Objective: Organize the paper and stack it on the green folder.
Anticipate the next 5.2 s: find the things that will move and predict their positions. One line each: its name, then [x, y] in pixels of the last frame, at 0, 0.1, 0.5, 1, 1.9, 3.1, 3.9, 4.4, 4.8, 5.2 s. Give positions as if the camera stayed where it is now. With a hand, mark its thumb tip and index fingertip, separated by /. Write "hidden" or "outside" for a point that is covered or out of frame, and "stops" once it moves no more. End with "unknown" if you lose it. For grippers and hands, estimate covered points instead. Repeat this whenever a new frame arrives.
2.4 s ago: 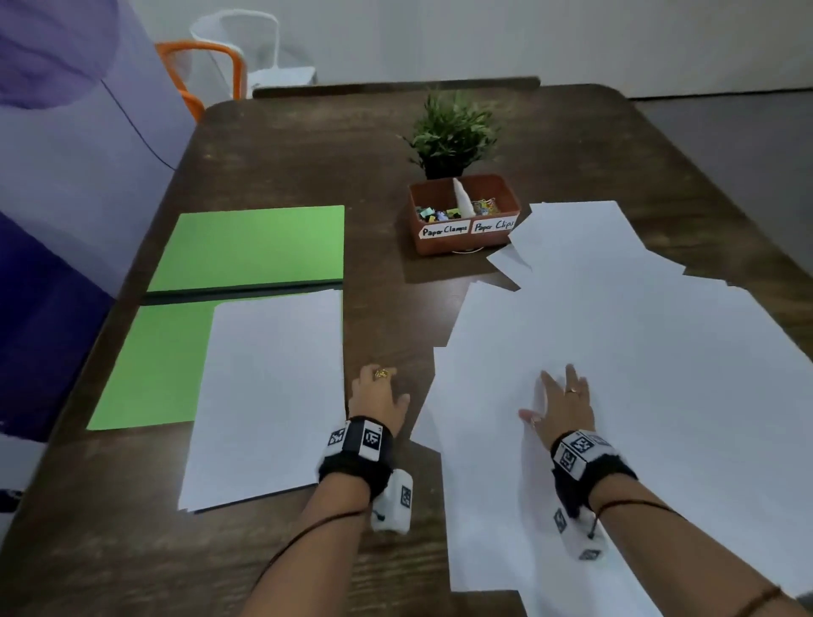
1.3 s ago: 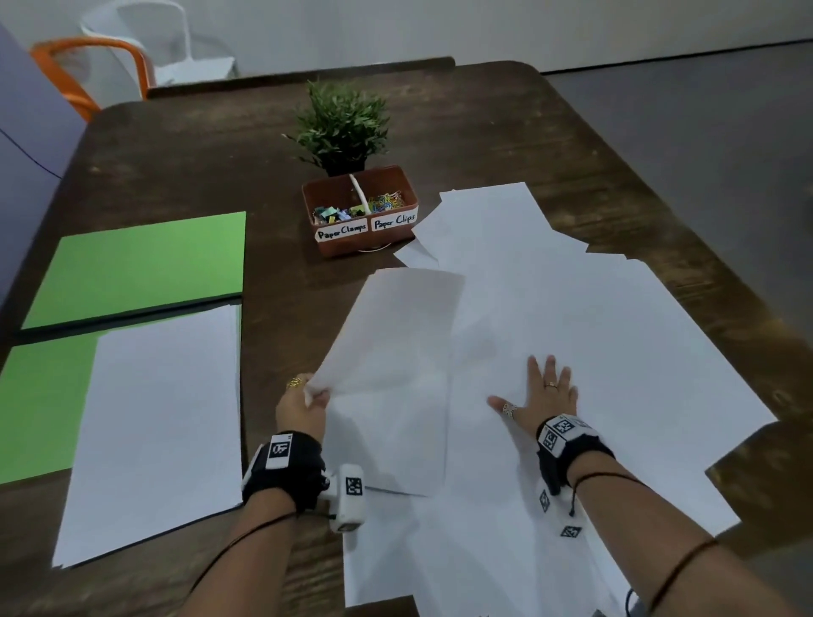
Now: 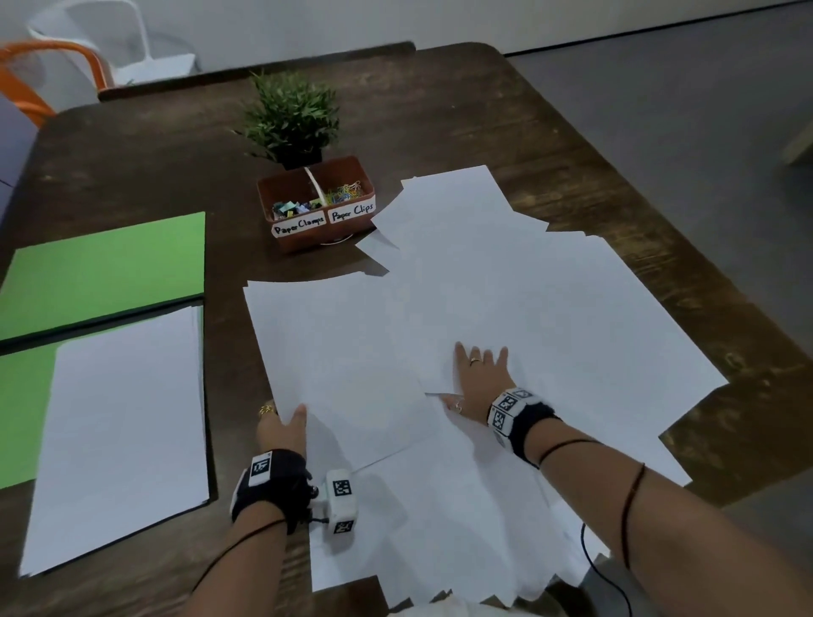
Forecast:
bunch of white paper sheets: [346, 369] [340, 366] [295, 367] [350, 359] [347, 295] [358, 280] [273, 289] [136, 418] [129, 428] [126, 438]
left hand: [297, 406]/[289, 404] [294, 406]/[286, 404] [268, 408]/[252, 409] [336, 381]/[333, 394] [278, 322]/[247, 300] [286, 301]/[254, 286] [190, 347]/[179, 320] [37, 468]/[21, 437] [133, 427]/[91, 396] [316, 406]/[292, 377]
right hand: [445, 393]/[463, 342] [456, 394]/[452, 344] [462, 343]/[455, 330] [356, 408]/[351, 405] [409, 296]/[412, 267] [404, 295]/[415, 254] [337, 331]/[337, 315] [185, 430]/[199, 402] [247, 387]/[263, 350] [421, 420]/[449, 344]

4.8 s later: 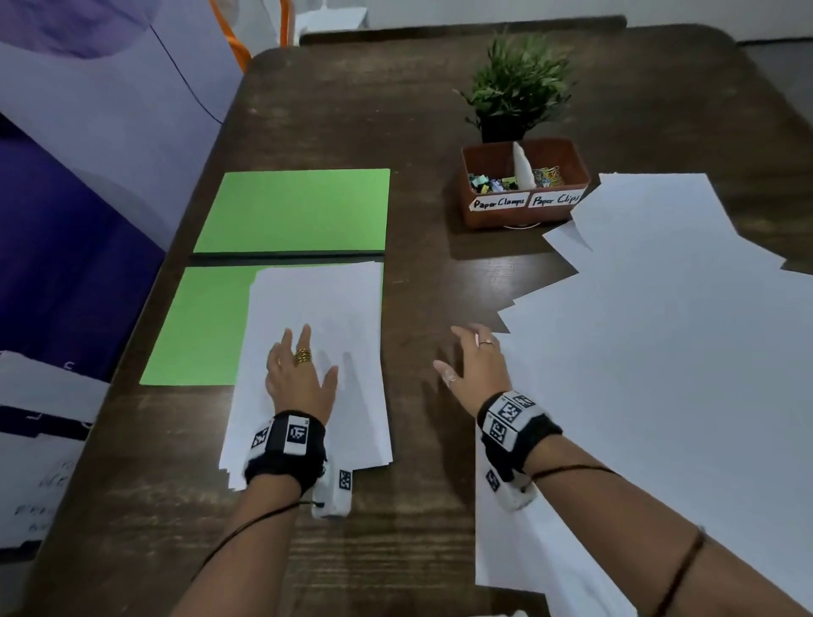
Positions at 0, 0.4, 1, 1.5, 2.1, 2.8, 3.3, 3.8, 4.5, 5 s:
bunch of white paper sheets: hidden hidden [578, 433] [586, 389] [565, 387] [587, 385] [598, 370] [597, 362] [565, 370] [553, 364]
left hand: [328, 366]/[301, 327] [497, 397]/[472, 359] [537, 406]/[514, 400] [509, 400]/[501, 405] [534, 370]/[518, 403] [538, 404]/[508, 399] [531, 382]/[513, 392] [521, 330]/[513, 317] [486, 361]/[466, 359] [493, 362]/[462, 357]
right hand: [438, 359]/[456, 325] [609, 447]/[655, 372] [615, 453]/[646, 400] [624, 487]/[627, 430] [634, 529]/[617, 459] [633, 530]/[616, 460] [629, 471]/[663, 416] [642, 457]/[665, 422] [628, 472]/[664, 421] [628, 472]/[665, 421]

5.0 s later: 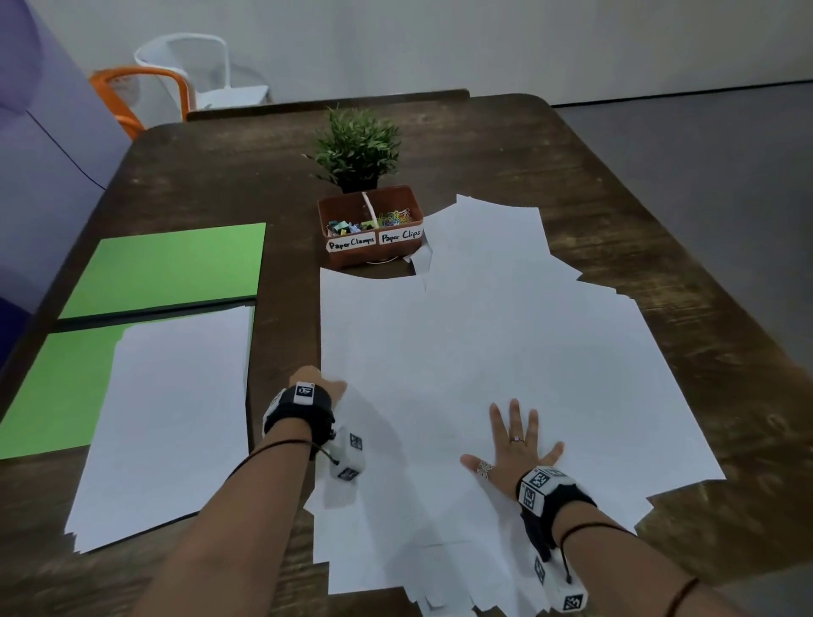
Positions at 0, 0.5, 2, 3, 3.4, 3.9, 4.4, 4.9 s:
bunch of white paper sheets: [400, 375] [414, 325] [354, 182] [386, 368] [398, 392] [405, 405] [409, 417] [411, 417]
left hand: [343, 380]/[320, 381] [352, 318]/[345, 313] [253, 200]/[253, 219] [300, 364]/[291, 354] [333, 382]/[318, 372] [331, 403]/[319, 397] [337, 429]/[325, 411] [349, 417]/[340, 413]
right hand: [461, 459]/[494, 409] [457, 453]/[486, 407] [388, 210]/[399, 196] [488, 331]/[490, 334] [460, 401]/[467, 383] [484, 406]/[487, 395] [488, 401]/[493, 397] [472, 406]/[489, 419]

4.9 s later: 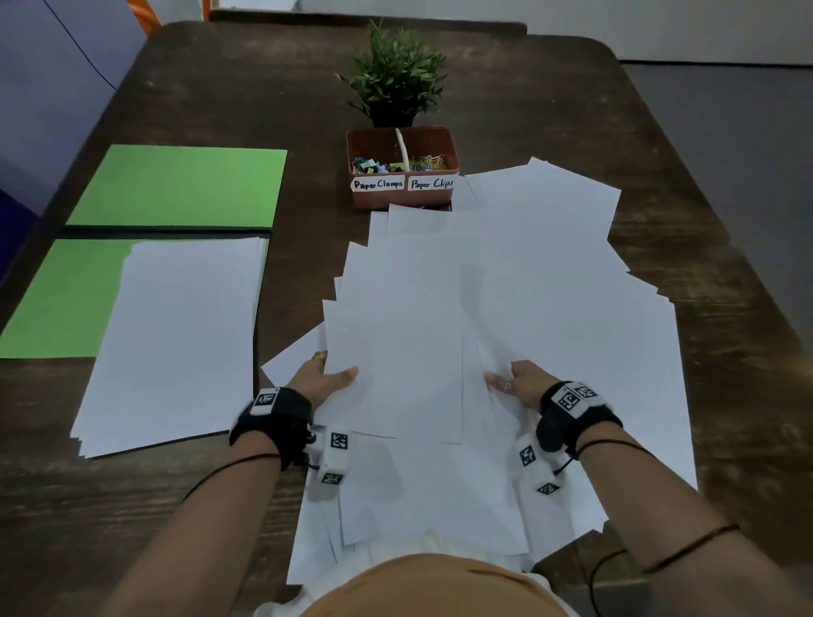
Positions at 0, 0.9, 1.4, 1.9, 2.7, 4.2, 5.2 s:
bunch of white paper sheets: [419, 375] [421, 363] [451, 308] [409, 360] [404, 299] [463, 212] [448, 207]
left hand: [357, 367]/[347, 361] [354, 378]/[335, 368] [353, 377]/[335, 334] [358, 337]/[358, 360] [356, 344]/[356, 331] [401, 212]/[373, 187] [390, 183]/[356, 152]
right hand: [483, 374]/[498, 389] [518, 369]/[523, 375] [626, 259]/[617, 259] [448, 428]/[422, 415] [466, 321]/[487, 320] [495, 230]/[532, 189] [496, 183]/[520, 160]

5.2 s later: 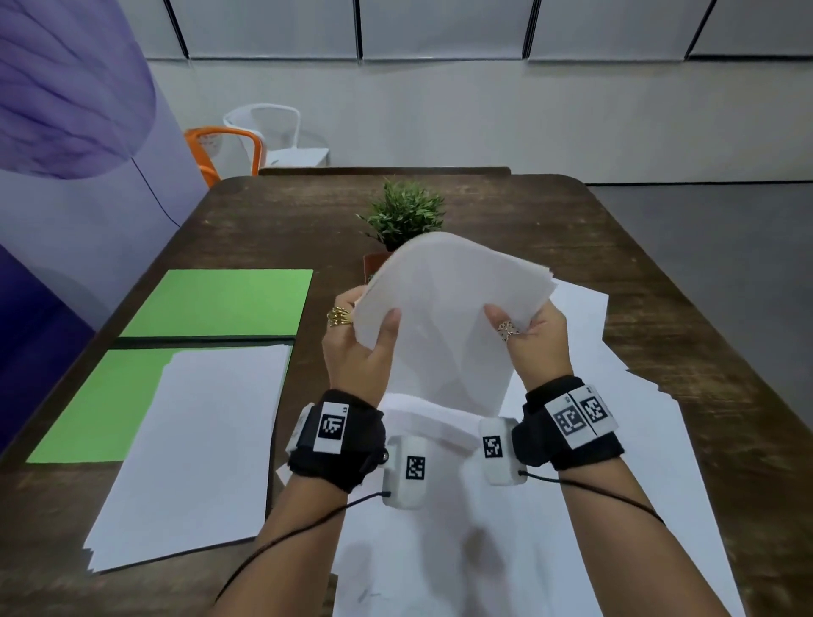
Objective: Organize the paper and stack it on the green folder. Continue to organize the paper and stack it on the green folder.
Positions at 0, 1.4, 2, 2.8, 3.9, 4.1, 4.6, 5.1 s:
bunch of white paper sheets: [447, 324] [459, 363] [457, 367] [465, 371] [287, 362] [218, 401] [203, 446] [198, 450]
left hand: [400, 308]/[374, 287] [408, 359]/[387, 341] [402, 358]/[390, 345] [418, 359]/[401, 345] [201, 397]/[200, 372] [134, 432]/[126, 411] [132, 483]/[107, 473] [329, 453]/[313, 433]
right hand: [486, 304]/[502, 287] [546, 289]/[521, 300] [533, 296]/[526, 294] [503, 368]/[513, 345] [343, 396]/[347, 389] [273, 417]/[282, 402] [250, 451]/[267, 427] [418, 440]/[432, 417]

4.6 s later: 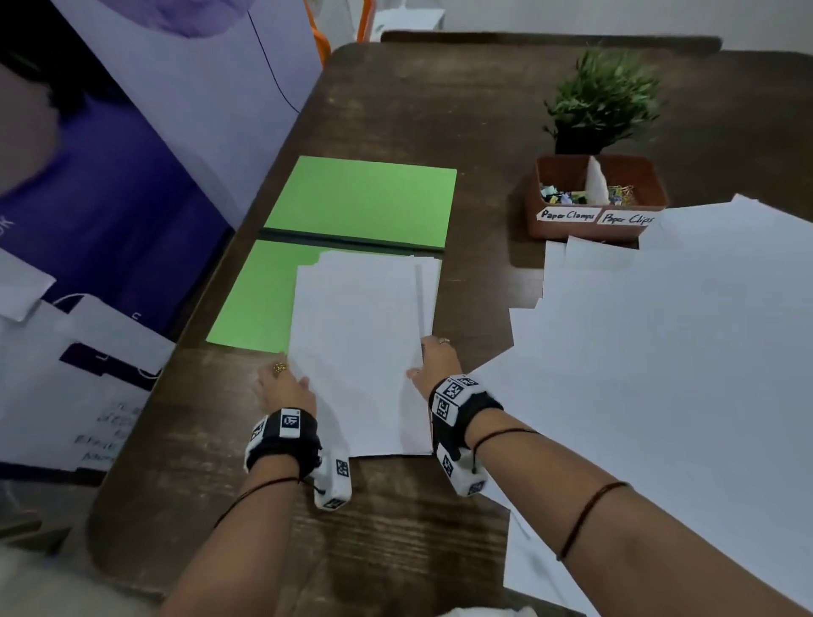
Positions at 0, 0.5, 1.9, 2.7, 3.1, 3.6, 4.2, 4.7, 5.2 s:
bunch of white paper sheets: hidden [547, 414] [586, 396] [597, 388] [590, 370] [741, 273] [791, 296] [804, 358] outside
left hand: [303, 379]/[279, 365] [500, 388]/[477, 361] [538, 375]/[511, 336] [531, 326]/[521, 343] [549, 353]/[528, 342] [634, 307]/[638, 295] [706, 297]/[635, 288] [747, 318]/[691, 246] [743, 287]/[718, 257]
right hand: [410, 368]/[424, 345] [598, 391]/[613, 367] [650, 461]/[709, 413] [638, 425]/[687, 399] [650, 407]/[707, 385] [761, 335]/[798, 337] outside outside outside

